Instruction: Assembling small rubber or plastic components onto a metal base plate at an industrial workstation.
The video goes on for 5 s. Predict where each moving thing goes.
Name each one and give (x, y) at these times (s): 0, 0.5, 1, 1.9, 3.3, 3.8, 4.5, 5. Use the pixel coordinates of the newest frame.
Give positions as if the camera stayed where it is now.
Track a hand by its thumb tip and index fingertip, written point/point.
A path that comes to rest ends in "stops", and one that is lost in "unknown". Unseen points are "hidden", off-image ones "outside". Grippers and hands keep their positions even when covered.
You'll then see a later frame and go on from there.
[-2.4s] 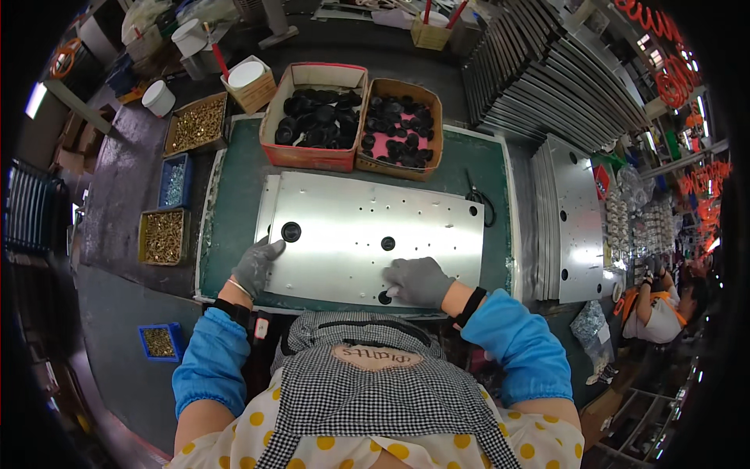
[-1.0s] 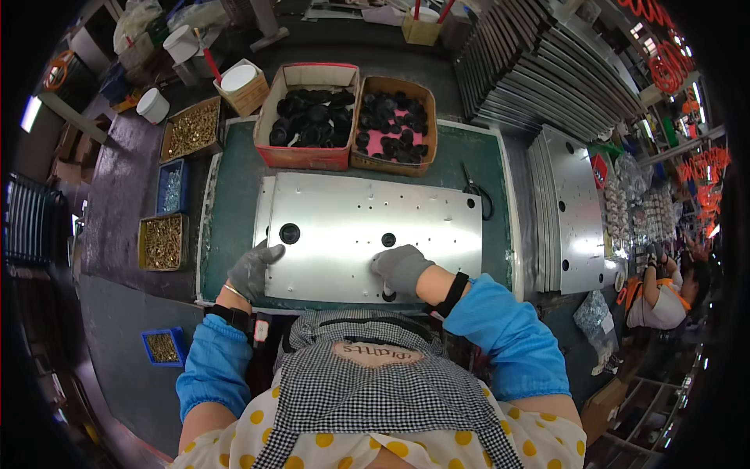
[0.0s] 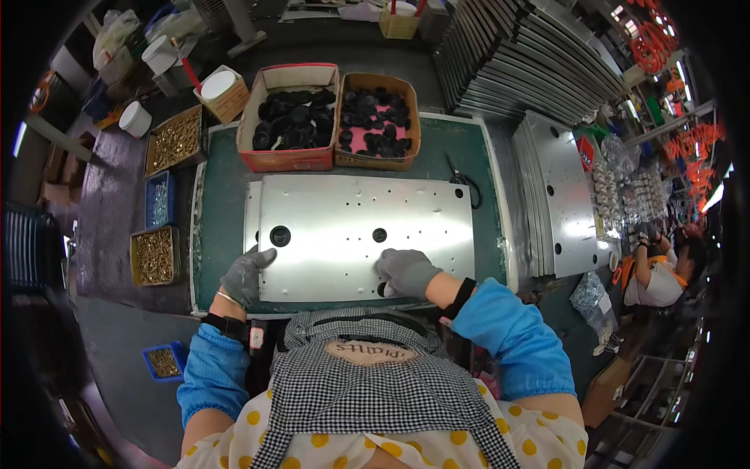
small black rubber grommet: (380, 234) (380, 234) (380, 234) (380, 234) (380, 234) (439, 203) (457, 194) (453, 195)
right hand: (393, 290)/(390, 278) (395, 290)/(387, 279) (394, 287)/(387, 278) (393, 283)/(387, 278) (390, 259)/(391, 247) (436, 202)/(440, 201) (458, 193)/(461, 194) (453, 201)/(461, 194)

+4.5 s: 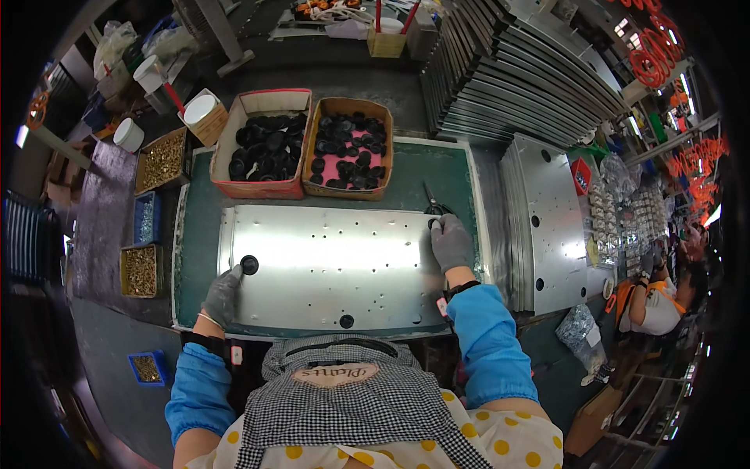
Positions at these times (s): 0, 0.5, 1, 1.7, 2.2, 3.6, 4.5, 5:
perforated metal plate: (336, 266) (338, 266) (337, 266) (339, 267) (342, 267) (340, 265) (339, 262) (351, 259)
small black rubber grommet: (434, 224) (431, 224) (430, 224) (432, 223) (433, 222) (433, 222) (433, 222) (471, 220)
small black rubber grommet: hidden hidden hidden (383, 177) (422, 252) (417, 313) (416, 312) (433, 335)
left hand: (238, 267)/(250, 270) (237, 267)/(248, 269) (239, 267)/(249, 269) (243, 269)/(255, 273) (241, 267)/(254, 270) (242, 266)/(256, 273) (240, 269)/(255, 272) (224, 258)/(237, 251)
right hand: (436, 222)/(440, 222) (432, 229)/(441, 222) (435, 225)/(441, 219) (381, 177)/(380, 173) (420, 255)/(426, 240) (414, 315)/(422, 312) (423, 293)/(435, 287) (461, 284)/(452, 267)

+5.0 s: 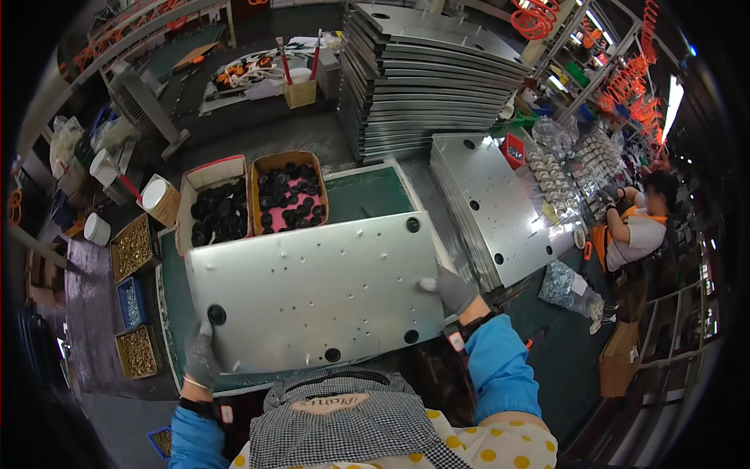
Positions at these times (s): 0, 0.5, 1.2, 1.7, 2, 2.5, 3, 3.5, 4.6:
perforated metal plate: (316, 293) (442, 217) (499, 203) (496, 195) stops
small black rubber grommet: (333, 355) (422, 258) (475, 200) (476, 201) (476, 201) hidden hidden hidden hidden
small black rubber grommet: (412, 225) (547, 257) (554, 246) hidden hidden hidden hidden hidden hidden
small black rubber grommet: (411, 337) (479, 327) (502, 256) (500, 258) (500, 258) (500, 258) hidden hidden hidden
large black rubber grommet: hidden hidden hidden hidden hidden hidden (234, 221) (231, 316) (236, 323)
left hand: (206, 318)/(216, 311) (310, 140)/(313, 131) (258, 266)/(262, 266) (203, 323)/(198, 320) (219, 328)/(216, 332) (227, 328)/(225, 338) (230, 329)/(230, 344) (229, 329)/(226, 336) (231, 327)/(230, 338)
right hand: (421, 284)/(411, 272) (530, 298)/(511, 277) (544, 256)/(532, 249) (529, 257)/(527, 251) (355, 286)/(352, 273) (235, 227)/(233, 219) (237, 226)/(231, 219) (227, 313)/(230, 309) (230, 328)/(233, 318)

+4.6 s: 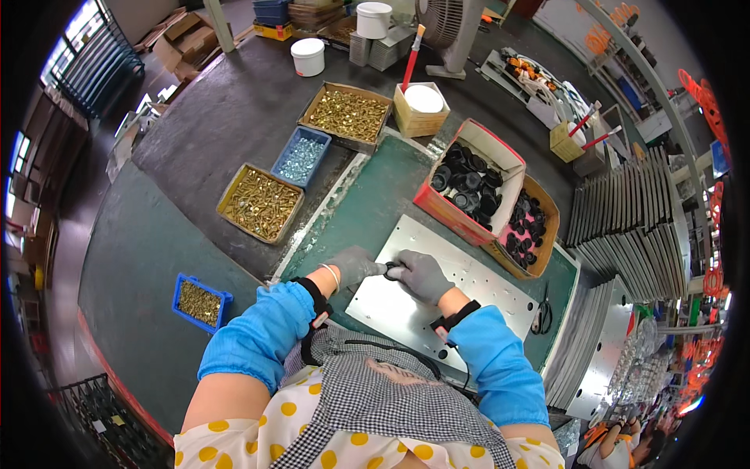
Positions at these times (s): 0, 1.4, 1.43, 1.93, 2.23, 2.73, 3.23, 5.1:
right hand: (389, 273)/(395, 266) (393, 265)/(398, 264) (394, 265)/(398, 265) (391, 268)/(400, 262) (392, 263)/(402, 252) (500, 208)/(498, 209) (522, 239)/(525, 238) (431, 352)/(441, 347)

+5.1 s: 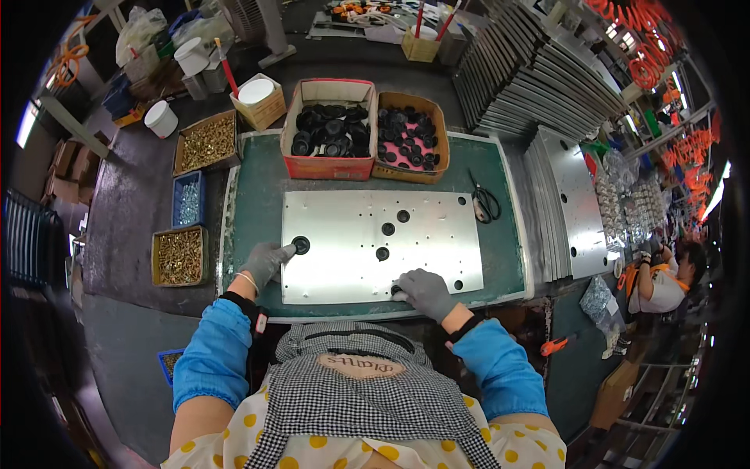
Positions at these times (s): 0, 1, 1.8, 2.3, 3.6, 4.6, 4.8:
small black rubber grommet: (382, 253) (382, 253) (459, 203) (456, 203) (463, 200) stops
small black rubber grommet: (403, 216) (403, 216) (403, 216) (403, 216) (401, 216) (456, 285) (457, 285)
left hand: (293, 247)/(290, 256) (292, 249)/(289, 257) (287, 251)/(283, 260) (281, 253)/(277, 262) (282, 249)/(275, 256) stops
right hand: (394, 297)/(401, 288) (395, 285)/(397, 278) (463, 200)/(466, 202) (452, 204)/(458, 204) (399, 220)/(398, 213) (452, 284)/(456, 280) (455, 286)/(456, 279)

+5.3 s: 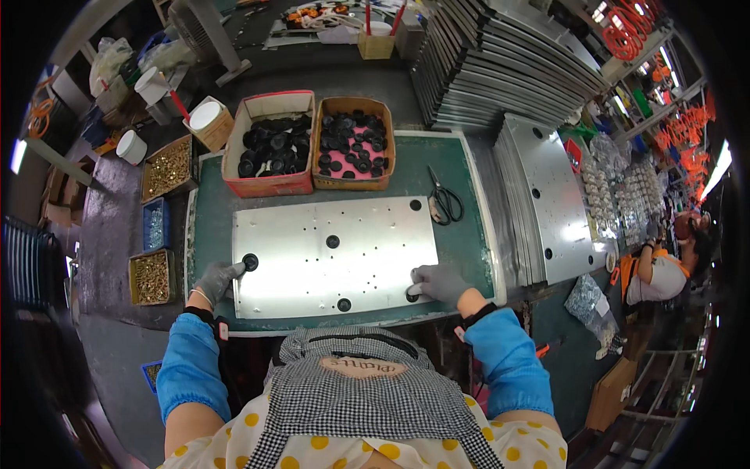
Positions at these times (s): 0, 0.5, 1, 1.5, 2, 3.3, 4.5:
perforated metal plate: (336, 256) (334, 255) (337, 257) (335, 238) (491, 189) (556, 200) (541, 204)
large black rubber grommet: (250, 261) (250, 261) (250, 261) (238, 251) (438, 77) (548, 131) (543, 132)
small black rubber grommet: (345, 305) (345, 305) (345, 305) (343, 303) (454, 249) (529, 187) (515, 201)
small black rubber grommet: (416, 205) (416, 205) (427, 203) (437, 201) (571, 259) (590, 259) (582, 275)
small black rubber grommet: (412, 295) (414, 296) (415, 296) (413, 297) (485, 314) (533, 247) (515, 278)
small black rubber grommet: (333, 242) (333, 242) (360, 172) hidden hidden hidden hidden
left hand: (241, 266)/(242, 270) (245, 267)/(240, 267) (246, 280)/(250, 274) (222, 251)/(230, 256) (379, 54)/(381, 49) (370, 216)/(373, 220) (500, 122)/(506, 136)
right hand: (413, 285)/(420, 277) (357, 250)/(353, 238) (358, 175)/(361, 167) (430, 244)/(434, 233) (525, 297)/(524, 272) (577, 263)/(569, 257) (575, 280)/(565, 264)

